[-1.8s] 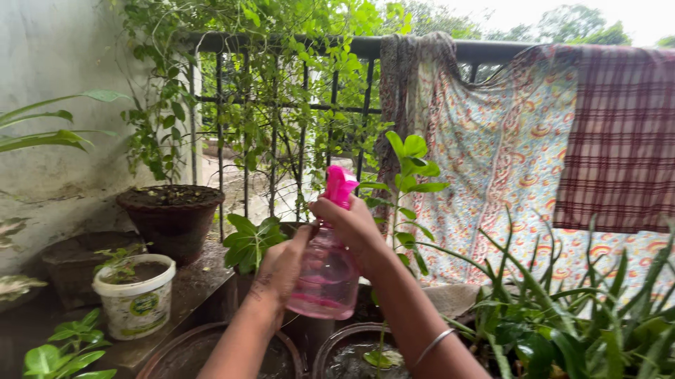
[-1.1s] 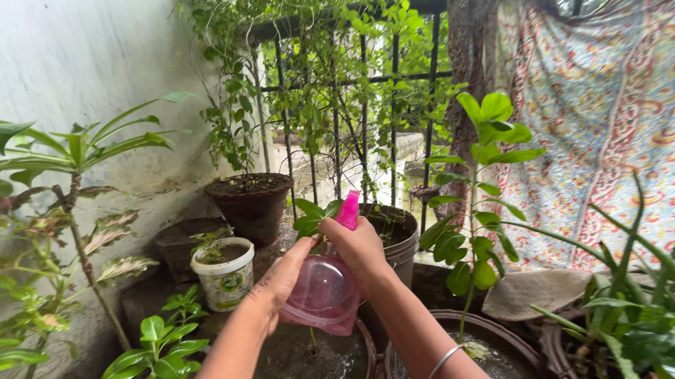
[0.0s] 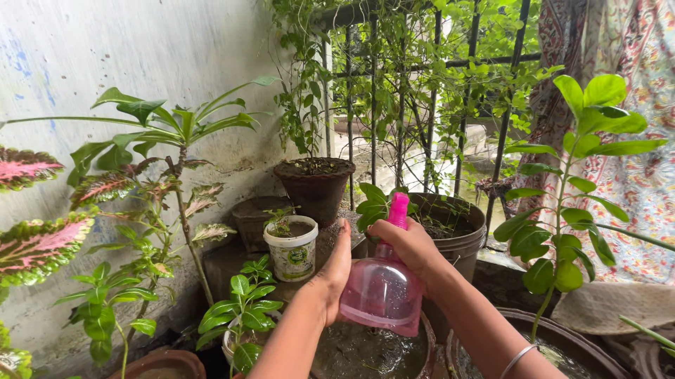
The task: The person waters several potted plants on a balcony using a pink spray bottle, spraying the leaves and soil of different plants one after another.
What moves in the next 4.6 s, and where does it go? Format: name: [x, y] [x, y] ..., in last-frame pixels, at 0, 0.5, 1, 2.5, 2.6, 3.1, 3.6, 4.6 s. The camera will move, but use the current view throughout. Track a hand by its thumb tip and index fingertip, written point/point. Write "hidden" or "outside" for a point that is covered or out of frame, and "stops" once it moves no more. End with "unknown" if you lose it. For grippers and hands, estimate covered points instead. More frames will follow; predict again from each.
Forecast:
pink spray bottle: [386, 276] [386, 280] [362, 289] [434, 310] [435, 317] [455, 335] [460, 367] outside
left hand: [340, 220]/[389, 270] [360, 231]/[361, 256] [336, 240]/[360, 262] [411, 252]/[410, 284] [410, 258]/[404, 292] [429, 272]/[410, 302] [432, 297]/[411, 325] [341, 340]/outside
right hand: [373, 227]/[375, 227] [379, 236]/[390, 243] [351, 241]/[372, 241] [415, 255]/[416, 254] [411, 263]/[410, 257] [439, 275]/[428, 269] [448, 302]/[435, 290] [339, 336]/[348, 348]

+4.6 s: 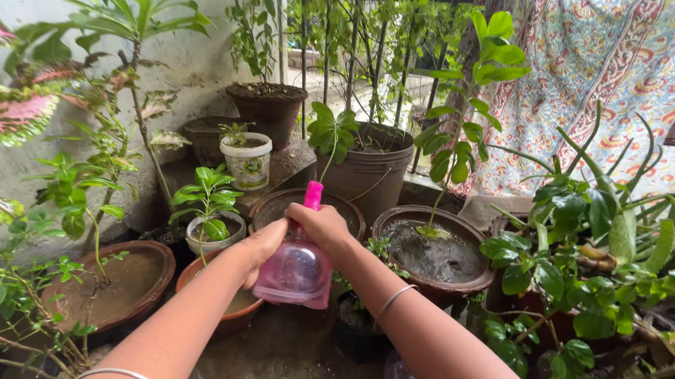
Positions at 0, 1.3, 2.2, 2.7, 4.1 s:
pink spray bottle: [298, 256] [271, 274] [325, 254] [354, 220] [379, 248]
left hand: [294, 218]/[307, 253] [272, 234]/[283, 258] [319, 214]/[335, 238] [346, 176]/[371, 200] [377, 206]/[395, 224]
right hand: [293, 214]/[299, 226] [268, 226]/[275, 241] [313, 208]/[319, 219] [347, 168]/[356, 185] [391, 196]/[405, 213]

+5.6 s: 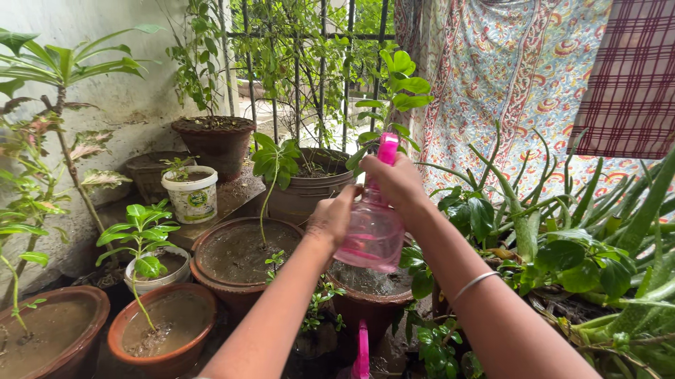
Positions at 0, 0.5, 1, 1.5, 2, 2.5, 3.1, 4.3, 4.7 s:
pink spray bottle: [374, 214] [388, 201] [395, 192] [395, 201] [402, 205] [417, 207] [450, 226] [469, 201] [484, 198]
left hand: [353, 183]/[360, 200] [362, 169]/[381, 201] [391, 166]/[382, 197] [387, 175]/[381, 198] [392, 178]/[387, 198] [411, 178]/[403, 195] [444, 189]/[439, 217] [473, 167]/[447, 190] [491, 165]/[452, 182]
right hand: [365, 163]/[374, 166] [375, 148]/[379, 148] [381, 137]/[386, 141] [380, 147]/[390, 150] [381, 150]/[395, 143] [404, 153]/[406, 157] [428, 167]/[430, 171] [462, 139]/[457, 129] [474, 135]/[465, 124]

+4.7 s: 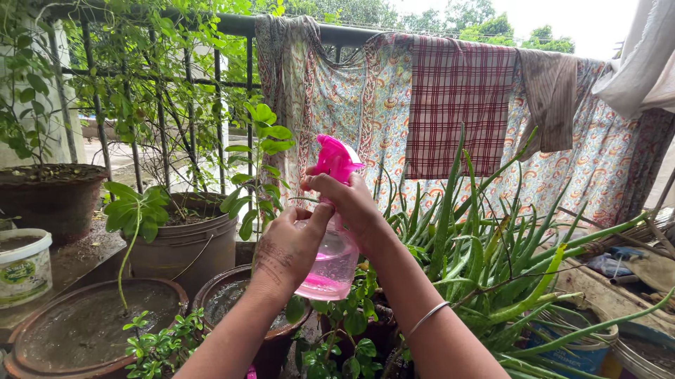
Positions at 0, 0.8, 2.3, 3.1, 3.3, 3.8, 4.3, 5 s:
pink spray bottle: [331, 232] [339, 246] [224, 253] [208, 275] [219, 275] [240, 270] [245, 276] [265, 283]
left hand: [329, 205]/[309, 220] [336, 220]/[315, 235] [185, 228]/[212, 240] [176, 250]/[205, 261] [190, 246]/[217, 262] [210, 240]/[235, 256] [218, 246]/[241, 268] [240, 248]/[256, 277]
right hand: [315, 182]/[311, 172] [319, 199]/[312, 189] [192, 221]/[228, 202] [188, 242]/[221, 230] [189, 240]/[207, 241] [220, 234]/[235, 227] [225, 242]/[234, 243] [248, 246]/[250, 251]

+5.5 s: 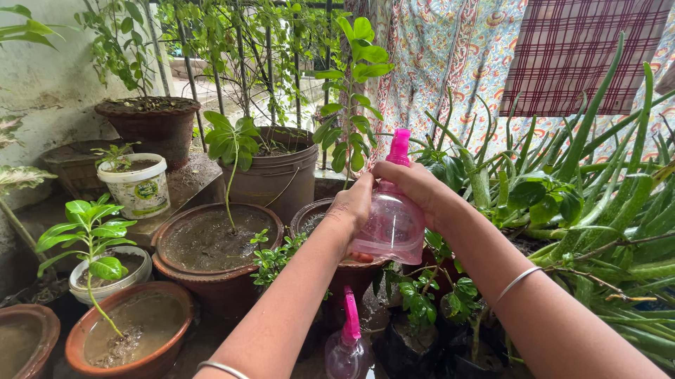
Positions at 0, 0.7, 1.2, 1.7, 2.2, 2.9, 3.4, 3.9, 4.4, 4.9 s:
pink spray bottle: [390, 208] [388, 214] [361, 225] [347, 232] [347, 234] [393, 204] [405, 194] [471, 200] [514, 204] [578, 187]
left hand: [371, 175]/[375, 206] [370, 175]/[374, 206] [351, 191]/[361, 223] [338, 196]/[349, 233] [335, 197]/[342, 224] [370, 163]/[356, 188] [379, 158]/[386, 188] [448, 156]/[455, 195] [488, 166]/[489, 203] [560, 142]/[562, 186]
right hand: [374, 170]/[373, 177] [375, 176]/[373, 184] [353, 185]/[353, 195] [339, 193]/[339, 201] [339, 197]/[340, 204] [375, 163]/[376, 172] [385, 152]/[387, 158] [451, 150]/[448, 159] [489, 156]/[483, 164] [558, 131]/[550, 140]

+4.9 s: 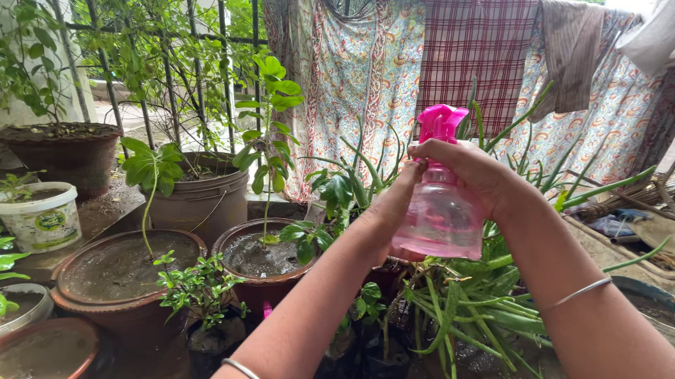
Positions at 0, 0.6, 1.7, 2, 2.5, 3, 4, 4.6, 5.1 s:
pink spray bottle: [439, 196] [469, 203] [471, 194] [477, 192] [505, 196] [524, 201] [548, 213] [579, 229] [525, 209]
left hand: [417, 161]/[435, 196] [442, 164]/[459, 198] [451, 166]/[457, 190] [460, 164]/[466, 189] [487, 167]/[493, 186] [497, 170]/[506, 196] [537, 191]/[521, 223] [563, 206]/[555, 242] [507, 183]/[492, 228]
right hand: [419, 152]/[417, 159] [443, 159]/[441, 165] [453, 148]/[451, 156] [459, 150]/[455, 157] [483, 150]/[478, 156] [498, 155]/[495, 160] [534, 158]/[524, 159] [549, 181]/[543, 185] [516, 154]/[512, 160]

